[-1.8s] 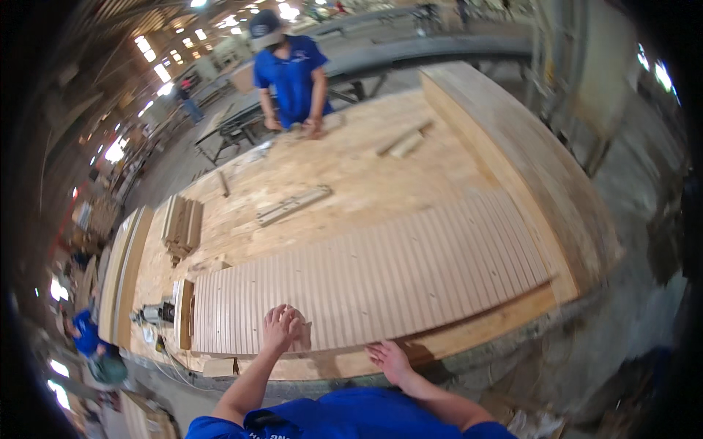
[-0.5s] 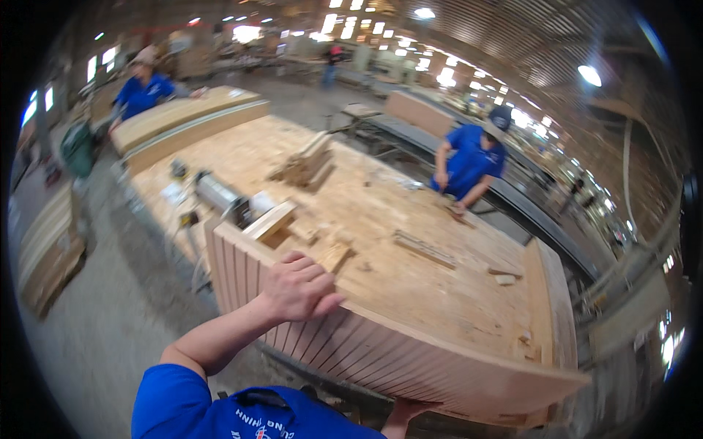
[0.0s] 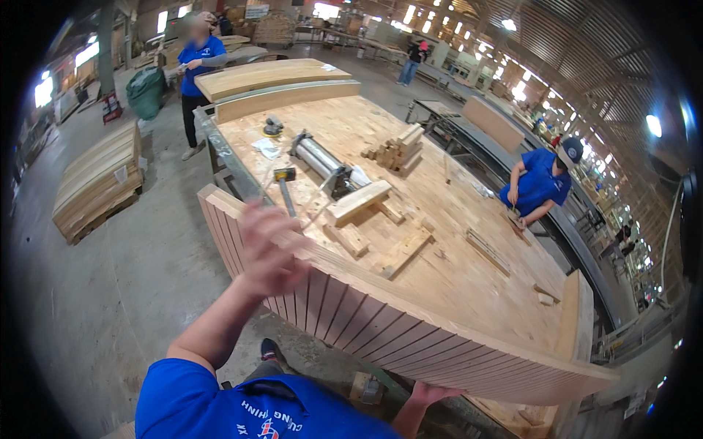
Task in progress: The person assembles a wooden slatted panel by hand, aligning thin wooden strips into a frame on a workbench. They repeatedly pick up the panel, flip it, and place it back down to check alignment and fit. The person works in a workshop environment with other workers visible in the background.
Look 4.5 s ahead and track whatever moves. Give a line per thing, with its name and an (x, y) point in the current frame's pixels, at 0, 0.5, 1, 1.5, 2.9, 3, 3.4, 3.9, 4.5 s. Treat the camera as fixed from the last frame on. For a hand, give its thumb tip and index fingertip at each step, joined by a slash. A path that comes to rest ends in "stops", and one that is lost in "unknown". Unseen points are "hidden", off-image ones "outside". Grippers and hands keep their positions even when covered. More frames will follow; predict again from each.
grooved wooden slatted panel: (379, 324) (215, 202) (126, 138) (154, 90) (265, 77) stops
left hand: (297, 256)/(287, 236) (102, 250)/(113, 240) (76, 284)/(82, 286) (86, 239)/(96, 241) (212, 195)/(209, 202) (213, 205)/(211, 213) (206, 254)/(205, 252) (263, 290)/(263, 287) (321, 407)/(327, 403)
right hand: (465, 391)/(462, 362) (353, 247)/(342, 231) (227, 175)/(219, 175) (208, 140)/(204, 145) (206, 231)/(210, 236) (205, 238)/(209, 243) (192, 344)/(194, 344) (198, 381)/(195, 379) outside

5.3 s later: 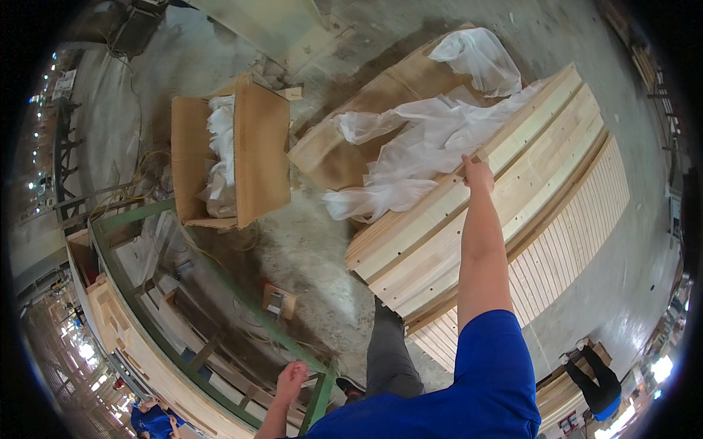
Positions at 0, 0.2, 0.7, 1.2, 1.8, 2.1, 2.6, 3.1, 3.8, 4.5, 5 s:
grooved wooden slatted panel: (483, 198) (489, 194) (535, 247) (541, 259) (536, 255) (470, 296) (310, 424) (243, 432) (211, 407) (218, 387) (217, 386)
left hand: (303, 368)/(304, 366) (307, 355)/(310, 354) (378, 342)/(394, 354) (411, 346)/(415, 364) (363, 345)/(371, 359) (324, 359)/(333, 359) outside outside outside (224, 433)/(219, 438) (215, 423)/(214, 425)
right hand: (462, 156)/(469, 172) (474, 156)/(480, 172) (564, 243)/(555, 240) (587, 213)/(589, 215) (613, 230)/(613, 216) (584, 267)/(591, 269) (381, 431)/(363, 404) (209, 423)/(206, 417) (174, 397)/(179, 388) (186, 388)/(193, 378) (186, 389)/(192, 379)

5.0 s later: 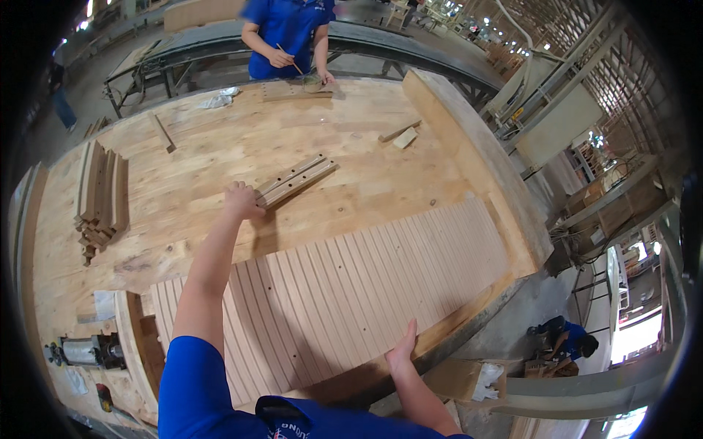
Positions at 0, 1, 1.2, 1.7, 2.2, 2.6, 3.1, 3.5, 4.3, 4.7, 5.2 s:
grooved wooden slatted panel: (341, 299) (355, 266) (355, 266) (352, 254) (350, 252) (343, 257) (338, 253) (337, 253) (325, 244) (333, 251) (309, 256)
wooden strip with drilled holes: (301, 185) (383, 334) (398, 328) (487, 261) (497, 233) (496, 231) (495, 230) (497, 230) (491, 229) (502, 229) (498, 228)
wooden strip with drilled holes: (291, 176) (377, 341) (403, 327) (400, 324) (400, 324) (400, 324) (400, 324) (400, 324) (400, 324) (400, 324) (406, 329)
left hand: (260, 212)/(248, 193) (372, 370)/(348, 366) (364, 354)/(372, 357) (314, 354)/(338, 332) (317, 352)/(335, 332) (289, 368)/(286, 343) (290, 362)/(288, 338) (292, 360)/(293, 337) (292, 351)/(294, 333) (296, 348)/(298, 329) (420, 350)/(398, 344)
right hand: (415, 320)/(400, 313) (378, 359)/(364, 367) (413, 343)/(402, 342) (503, 284)/(500, 279) (507, 254)/(504, 256) (505, 254)/(501, 257) (504, 253)/(500, 259) (504, 254)/(503, 259) (498, 254)/(495, 260) (513, 253)/(511, 253) (502, 273)/(495, 274)

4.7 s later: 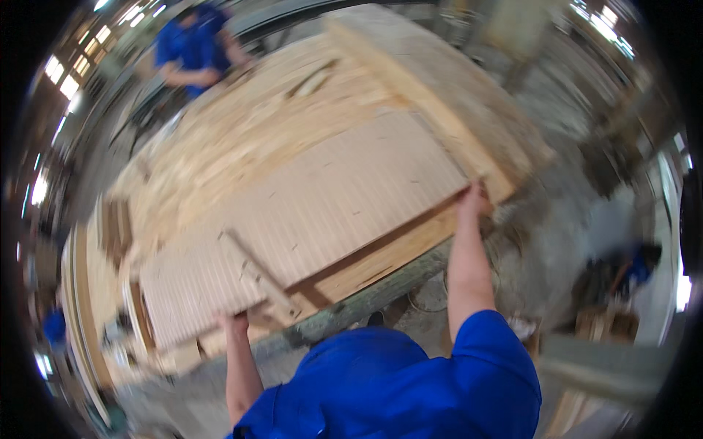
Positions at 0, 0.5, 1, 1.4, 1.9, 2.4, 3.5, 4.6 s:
grooved wooden slatted panel: (302, 219) (262, 236) stops
wooden strip with drilled holes: (260, 275) (254, 281) (234, 290) (153, 294) (134, 279) (140, 311) (141, 322) (141, 322)
left hand: (209, 304)/(222, 290) (311, 309)/(301, 302) (261, 329)/(245, 327) (136, 286)/(125, 281) (142, 278)/(150, 274) (143, 311)/(145, 306) (216, 297)/(209, 288) (215, 298)/(211, 296)
right hand: (478, 176)/(478, 176) (463, 206)/(456, 208) (433, 224)/(434, 224) (368, 234)/(369, 230) (259, 255)/(263, 254) (258, 259)/(261, 258) (299, 244)/(297, 231) (301, 240)/(303, 231)

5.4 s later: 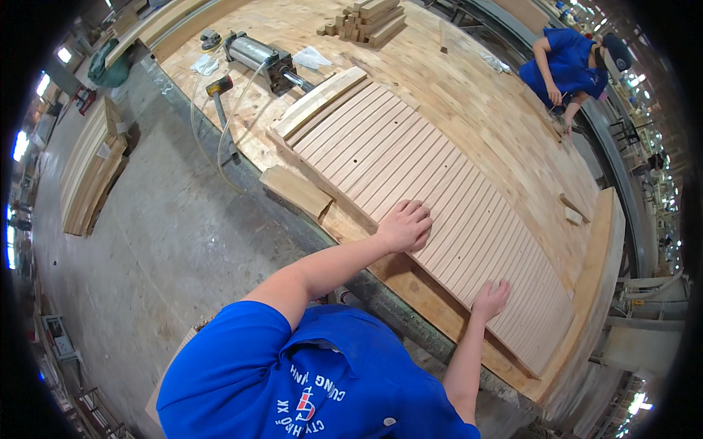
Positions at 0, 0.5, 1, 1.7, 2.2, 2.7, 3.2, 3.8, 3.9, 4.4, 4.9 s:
thin flat wooden shim board: (295, 190) (295, 190) (295, 190) (295, 192) (282, 179) (259, 142) (281, 140) stops
left hand: (427, 231)/(430, 222) (427, 240)/(426, 227) (419, 256)/(418, 243) (311, 205)/(305, 215) (286, 195)/(280, 194) (250, 168)/(245, 157) (267, 162)/(267, 157) (266, 157)/(264, 155) (266, 157)/(264, 155) (273, 160)/(271, 162) (275, 157)/(273, 157)

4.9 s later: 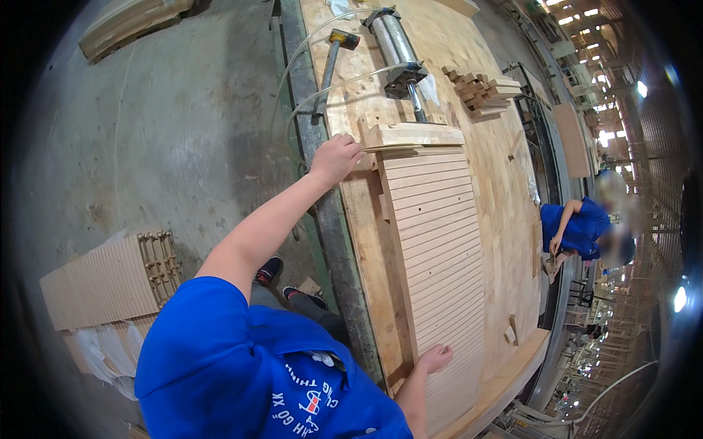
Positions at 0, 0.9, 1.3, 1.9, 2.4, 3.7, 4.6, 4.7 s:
thin flat wooden shim board: (391, 148) (404, 142) (406, 146) (408, 140) (447, 136) (449, 138) stops
left hand: (363, 153)/(358, 150) (369, 148)/(365, 144) (375, 146)/(369, 142) (379, 140)/(374, 137) (432, 130)/(429, 128) (441, 135)/(436, 132) (444, 144)/(438, 130) (442, 146)/(437, 131)
right hand: (443, 345)/(450, 346) (437, 346)/(445, 347) (433, 345)/(443, 346) (434, 310)/(444, 307) (431, 310)/(442, 308) (421, 311)/(428, 308) (428, 312)/(437, 310) (428, 312)/(438, 309)

